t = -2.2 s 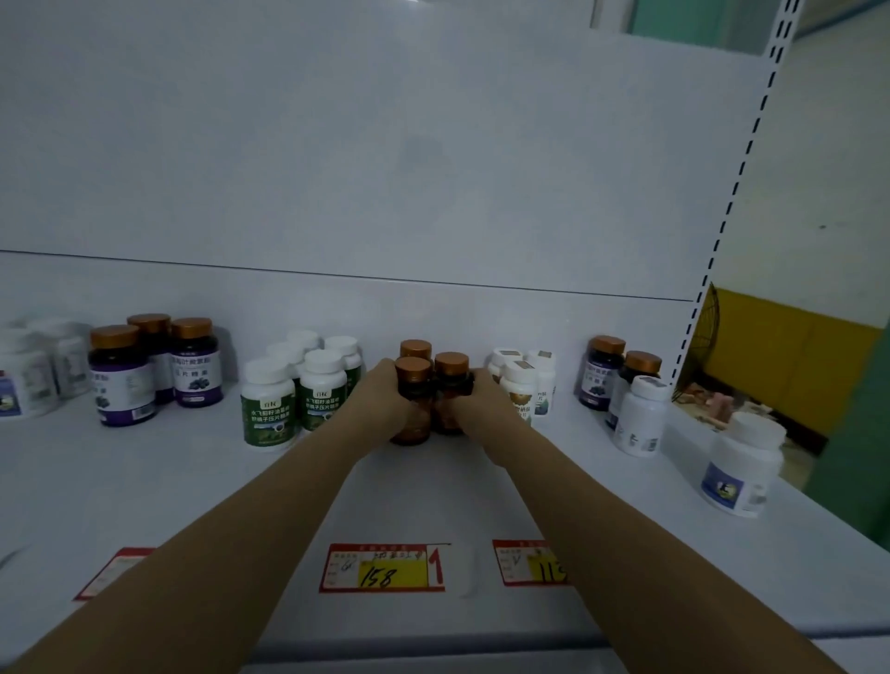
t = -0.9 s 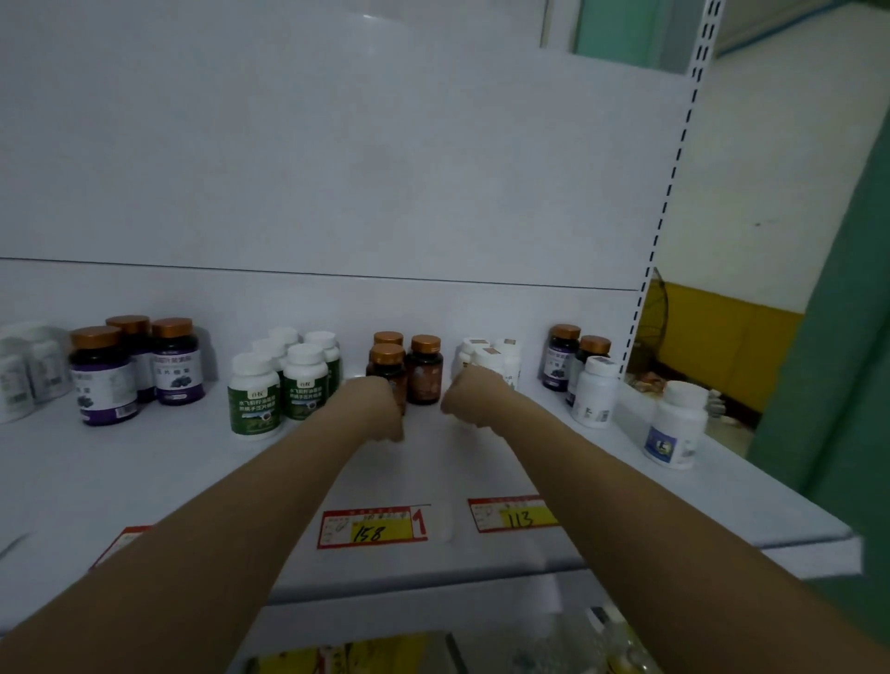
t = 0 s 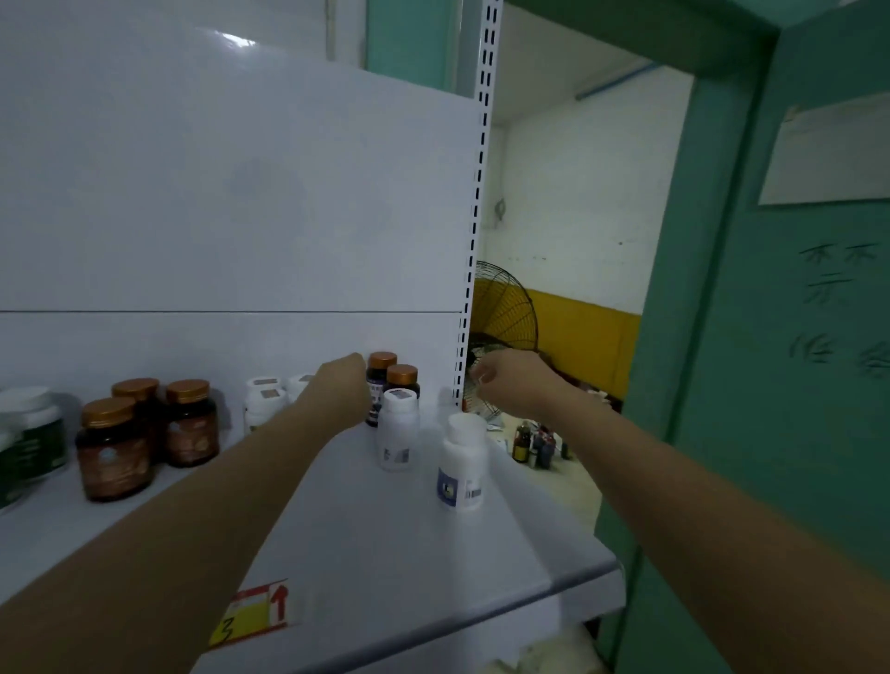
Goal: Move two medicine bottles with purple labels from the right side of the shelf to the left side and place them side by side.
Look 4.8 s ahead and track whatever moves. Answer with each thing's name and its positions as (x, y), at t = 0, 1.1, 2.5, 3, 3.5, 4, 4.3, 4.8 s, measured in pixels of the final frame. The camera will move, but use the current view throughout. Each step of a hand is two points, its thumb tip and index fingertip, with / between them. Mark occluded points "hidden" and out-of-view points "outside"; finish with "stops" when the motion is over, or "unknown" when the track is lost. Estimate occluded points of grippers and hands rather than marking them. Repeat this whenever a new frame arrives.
dark bottle with purple label: (378, 385) (396, 332) (332, 327) outside hidden hidden hidden outside
dark bottle with purple label: (402, 381) (463, 343) (405, 324) (118, 362) hidden hidden outside outside
left hand: (357, 387)/(357, 369) (417, 326)/(405, 302) (363, 278)/(346, 280) outside unknown
right hand: (480, 387)/(473, 374) (459, 345)/(446, 333) (386, 274)/(367, 296) (24, 284)/(28, 311) unknown

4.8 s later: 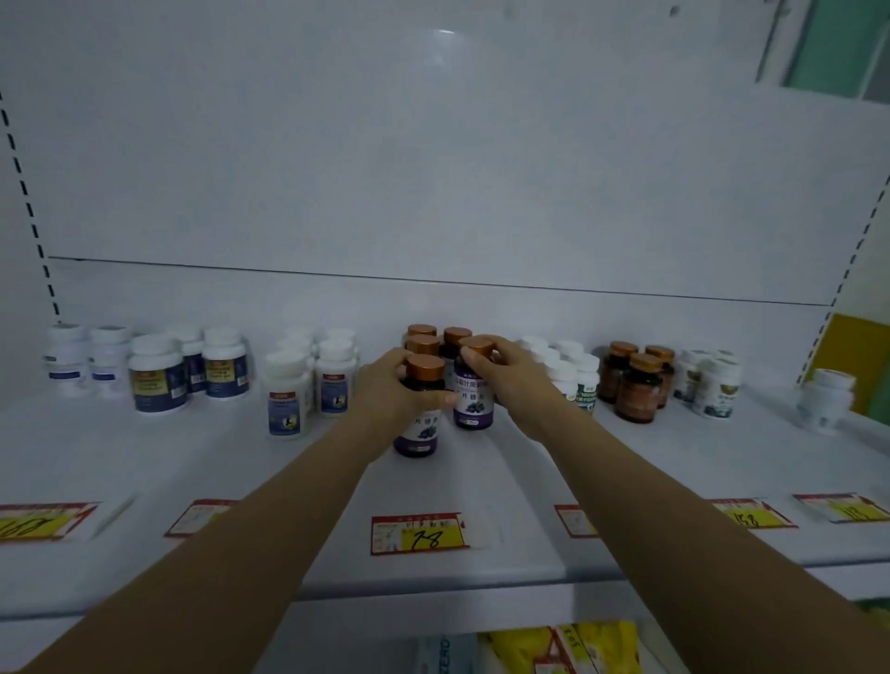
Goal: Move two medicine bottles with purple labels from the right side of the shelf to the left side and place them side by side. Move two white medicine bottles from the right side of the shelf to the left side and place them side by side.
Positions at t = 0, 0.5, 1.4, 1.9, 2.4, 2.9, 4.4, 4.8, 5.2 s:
dark bottle with purple label: (474, 384) (460, 380) (449, 376) stops
slim white bottle with barcode cap: (822, 402) (822, 402) (822, 402) (822, 402) (822, 402) (822, 402) outside (867, 376) (811, 393)
white bottle with blue label: outside outside outside outside outside outside outside outside (867, 374)
left hand: (460, 398)/(432, 364) (460, 383)/(416, 357) (455, 381)/(407, 347) (595, 422)/(584, 412) outside outside outside (889, 327)/(889, 349) (873, 366)/(809, 368)
right hand: (463, 351)/(464, 342) (455, 352)/(459, 336) (458, 367)/(489, 343) (613, 420)/(616, 437) outside outside outside outside/(866, 333) (842, 337)/(818, 348)

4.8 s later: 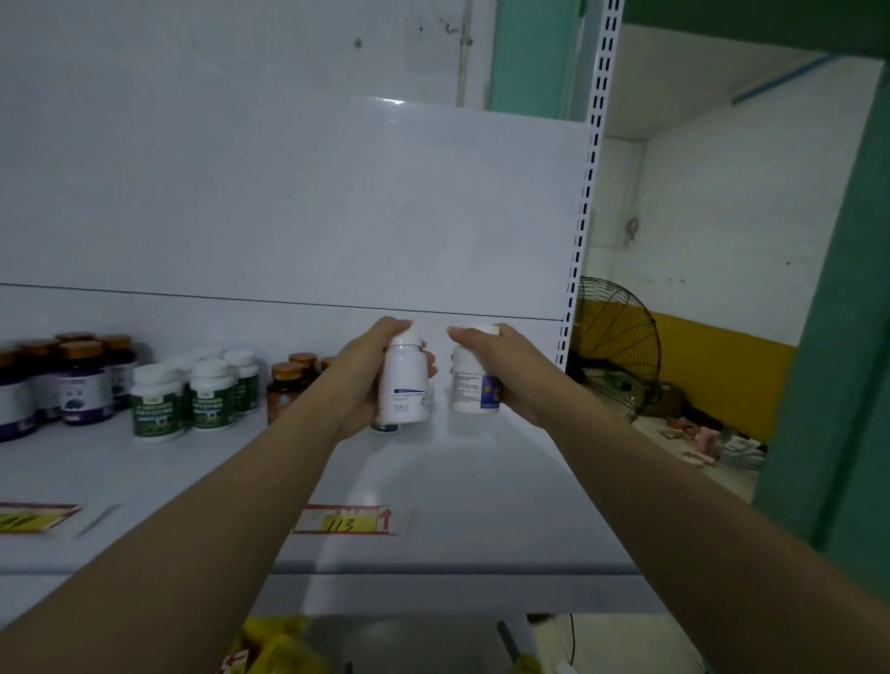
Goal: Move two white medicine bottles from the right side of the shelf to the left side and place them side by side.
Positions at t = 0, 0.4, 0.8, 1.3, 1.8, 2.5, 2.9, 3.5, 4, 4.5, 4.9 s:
slim white bottle with barcode cap: (403, 378) (319, 394) outside hidden outside outside outside outside outside outside outside
white bottle with blue label: (476, 371) (398, 376) (113, 400) outside outside outside outside outside outside outside outside
left hand: (418, 325)/(428, 350) (364, 364)/(353, 371) outside unknown
right hand: (447, 331)/(456, 338) (363, 335)/(372, 350) (40, 345)/(89, 359) outside outside outside outside outside outside outside outside

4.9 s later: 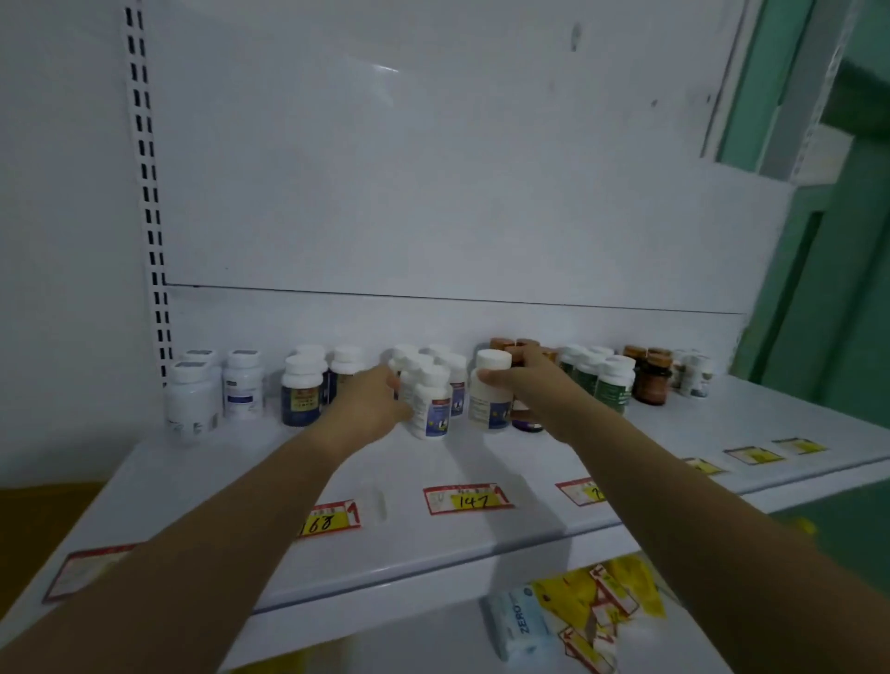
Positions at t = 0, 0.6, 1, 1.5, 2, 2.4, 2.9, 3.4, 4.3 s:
white bottle with blue label: (491, 391) (468, 399) stops
left hand: (410, 404)/(402, 388) (415, 431)/(395, 405) (385, 411)/(372, 395) (128, 427)/(142, 406) (209, 399)/(215, 382) (157, 387)/(163, 363) (215, 325)/(218, 337) (207, 341)/(212, 347) (303, 390)/(295, 368)
right hand: (478, 373)/(491, 355) (459, 383)/(471, 373) (455, 344)/(473, 325) (227, 393)/(222, 380) (216, 414)/(258, 386) (233, 391)/(251, 374) (294, 326)/(282, 313) (235, 354)/(242, 349) (354, 356)/(348, 345)

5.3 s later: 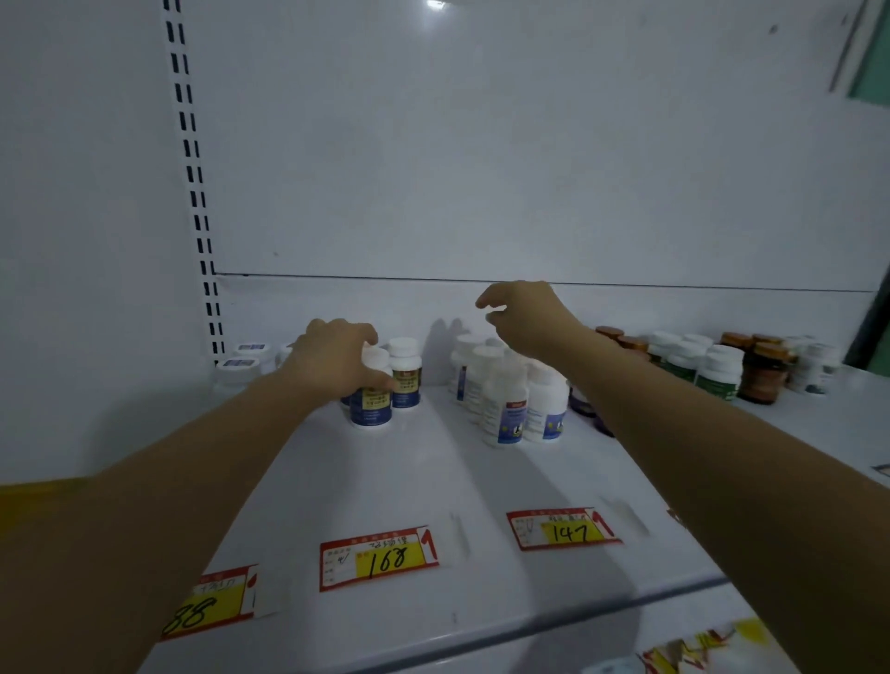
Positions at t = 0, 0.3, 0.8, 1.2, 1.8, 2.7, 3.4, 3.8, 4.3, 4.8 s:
left hand: (398, 381)/(375, 341) (384, 378)/(374, 342) (538, 432)/(514, 394) (523, 423)/(489, 396) (504, 432)/(465, 382) (665, 416)/(628, 377) (630, 403)/(603, 398) (635, 401)/(601, 393) (801, 335)/(786, 306) (843, 408)/(814, 400)
right hand: (491, 308)/(478, 300) (533, 341)/(528, 339) (542, 364)/(532, 356) (545, 364)/(541, 356) (597, 334)/(587, 330) (700, 352)/(675, 334) (781, 341)/(760, 330) (742, 357)/(720, 358) (869, 343)/(843, 335) (847, 357)/(826, 339)

